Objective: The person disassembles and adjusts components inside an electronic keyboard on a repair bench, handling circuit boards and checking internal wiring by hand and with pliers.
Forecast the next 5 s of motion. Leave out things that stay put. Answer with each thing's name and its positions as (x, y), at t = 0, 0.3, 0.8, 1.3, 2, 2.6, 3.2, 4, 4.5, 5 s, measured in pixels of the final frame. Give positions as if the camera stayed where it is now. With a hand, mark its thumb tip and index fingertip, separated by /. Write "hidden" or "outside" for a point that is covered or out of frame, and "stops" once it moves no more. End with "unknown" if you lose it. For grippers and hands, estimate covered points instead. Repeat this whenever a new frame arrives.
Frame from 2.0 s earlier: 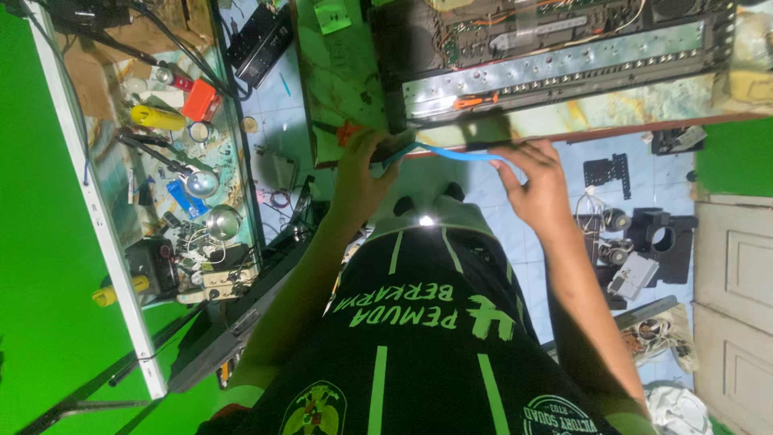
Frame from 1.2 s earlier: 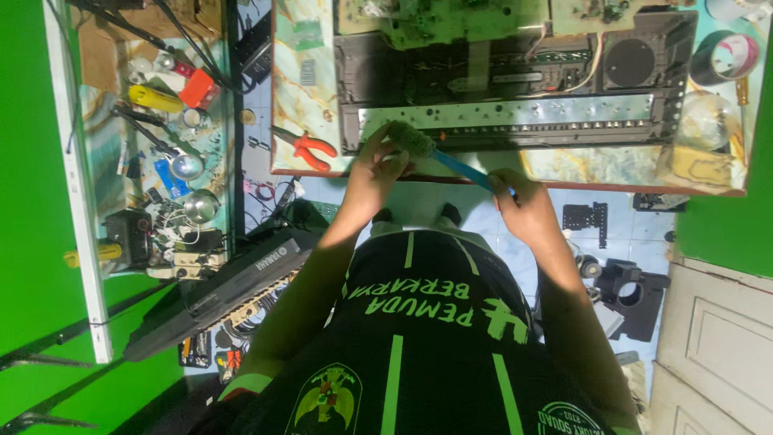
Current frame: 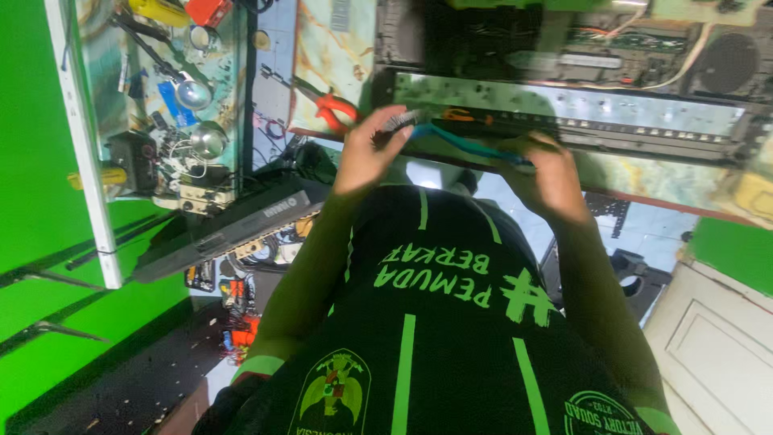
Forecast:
blue-handled brush: (452, 139) (428, 133) (390, 121) (396, 114) (394, 113) (318, 121) stops
left hand: (408, 133)/(402, 109) (395, 130)/(391, 104) (379, 106)/(380, 79) (387, 101)/(388, 72) (373, 78)/(371, 68) (454, 90)/(447, 94) (492, 84)/(499, 72) outside outside outside
right hand: (502, 163)/(497, 147) (466, 175)/(471, 154) (426, 164)/(427, 147) (434, 158)/(438, 143) (441, 154)/(447, 157) (559, 133)/(559, 134) (646, 98)/(644, 97) outside outside outside

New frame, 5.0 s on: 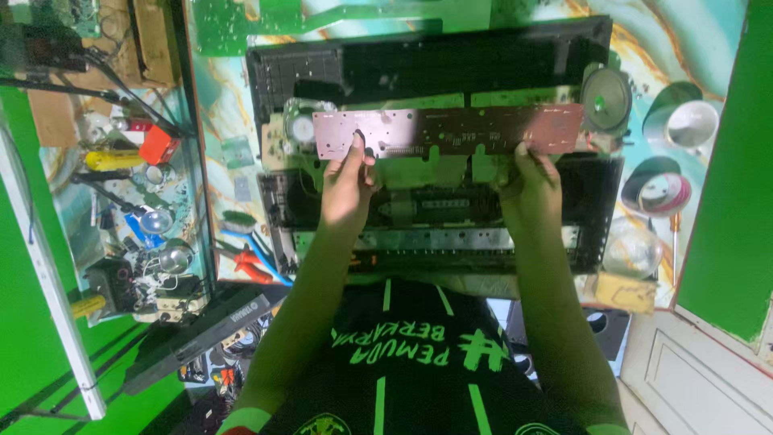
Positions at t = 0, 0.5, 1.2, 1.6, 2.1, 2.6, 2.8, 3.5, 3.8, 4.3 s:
long brown and green circuit board: (447, 130) (433, 221) (438, 257) (434, 265) (436, 260) (434, 259) (451, 253) (484, 229) (478, 213) (473, 194)
left hand: (355, 142)/(363, 157) (332, 229)/(353, 229) (347, 276)/(352, 258) (342, 275)/(349, 259) (347, 273)/(354, 260) (348, 271)/(349, 255) (350, 264)/(351, 247) (393, 266)/(394, 248) (398, 257)/(400, 245) (405, 243)/(406, 223)
right hand: (522, 147)/(518, 146) (503, 239)/(498, 224) (498, 261)/(488, 251) (487, 270)/(479, 256) (488, 267)/(485, 258) (496, 270)/(493, 254) (512, 258)/(514, 246) (542, 221)/(540, 215) (545, 204)/(547, 193) (476, 209)/(481, 196)

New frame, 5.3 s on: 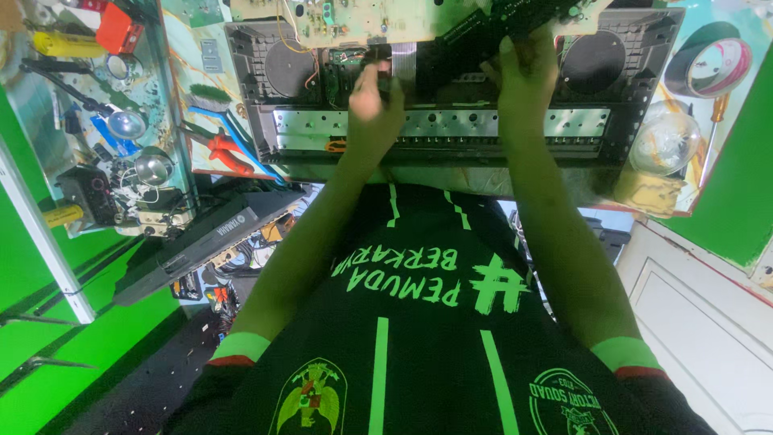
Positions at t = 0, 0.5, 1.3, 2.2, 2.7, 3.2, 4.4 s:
long brown and green circuit board: (501, 27) (511, 41) (492, 59) (487, 65) (487, 72) (486, 75) (481, 72)
left hand: (393, 78)/(389, 68) (385, 74)/(386, 60) (372, 74)/(372, 64) (362, 72)/(366, 72) (361, 75)/(360, 78) (360, 82)/(362, 78) (363, 79)/(363, 83)
right hand: (505, 42)/(520, 26) (488, 67)/(498, 56) (614, 47)/(578, 46) (648, 41)/(547, 76) (613, 57)/(561, 69) (610, 53)/(566, 73) (601, 47)/(561, 61)

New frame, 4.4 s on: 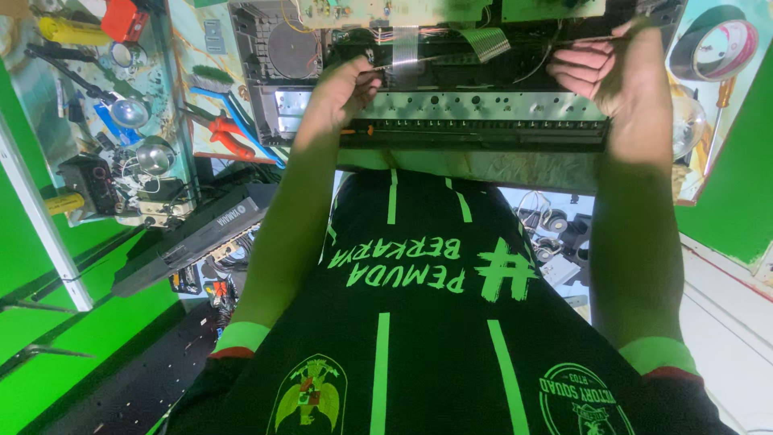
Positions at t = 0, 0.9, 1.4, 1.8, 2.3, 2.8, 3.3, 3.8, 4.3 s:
long brown and green circuit board: (493, 53) (494, 60) (485, 55) (482, 52) (475, 50) (468, 47) (466, 40) (473, 15) (465, 31)
left hand: (371, 61)/(372, 65) (367, 62)/(373, 65) (373, 62)/(376, 67) (370, 63)/(373, 65) (370, 62)/(376, 62) (361, 57)/(365, 60) (363, 57)/(367, 62) (352, 22)/(359, 35) (354, 40)/(355, 32)
right hand: (619, 25)/(576, 41) (615, 41)/(600, 54) (592, 33)/(581, 41) (590, 25)/(566, 37) (571, 31)/(570, 32) (570, 29)/(539, 25) (575, 20)/(550, 13) outside/(555, 0) (567, 34)/(544, 33)

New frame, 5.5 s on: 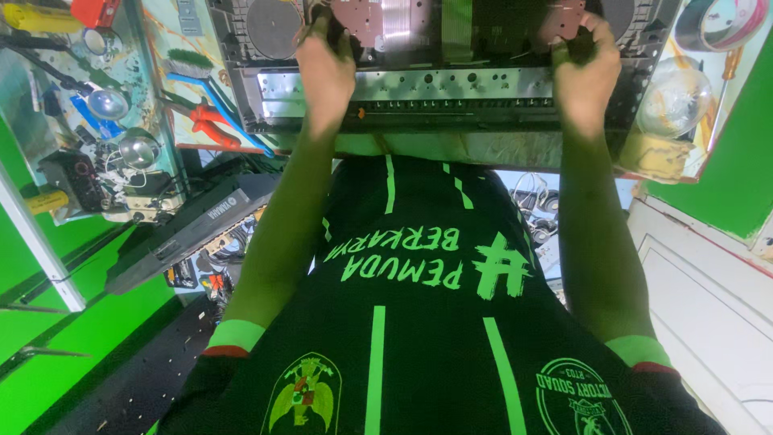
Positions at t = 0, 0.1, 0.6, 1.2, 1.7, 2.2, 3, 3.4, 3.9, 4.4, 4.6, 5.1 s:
long brown and green circuit board: (457, 24) (455, 29) (457, 30) (462, 22) (464, 21) (458, 9) outside outside outside (459, 1) (459, 1) (451, 13)
left hand: (341, 34)/(332, 16) (344, 36)/(338, 20) (345, 41)/(340, 26) (341, 46)/(333, 11) (412, 62)/(402, 23) (532, 53)/outside (549, 22)/outside (533, 23)/outside (552, 27)/outside (477, 56)/(477, 46) (373, 37)/(370, 19) (369, 37)/outside
right hand: (558, 45)/(573, 18) (557, 46)/(572, 21) (551, 43)/(573, 21) (551, 38)/outside (559, 33)/(586, 12) (565, 17)/outside (574, 13)/outside (580, 8)/outside (574, 5)/outside (561, 32)/outside (541, 32)/(560, 0) (535, 34)/outside

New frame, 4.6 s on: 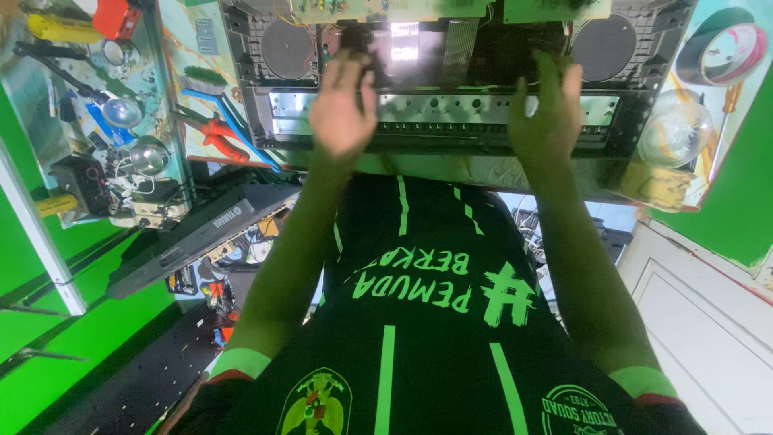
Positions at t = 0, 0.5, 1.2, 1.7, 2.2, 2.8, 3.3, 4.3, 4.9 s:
long brown and green circuit board: (447, 53) (439, 57) (461, 52) (445, 54) (446, 62) (438, 70) (438, 72) (464, 100) (462, 112)
left hand: (364, 77)/(362, 61) (363, 74)/(353, 39) (366, 69)/(343, 38) (531, 73)/(541, 28) (520, 65)/(542, 44) (505, 85)/(534, 40) (498, 102)/(519, 64) (360, 108)/(347, 97) (364, 101)/(349, 87)
right hand: (524, 78)/(541, 50) (519, 78)/(539, 36) (551, 101)/(554, 82) (552, 69)/(554, 70) (542, 76)/(551, 88) (541, 80)/(552, 85) (542, 79)/(553, 64) (518, 117)/(524, 98) (512, 128)/(510, 100)

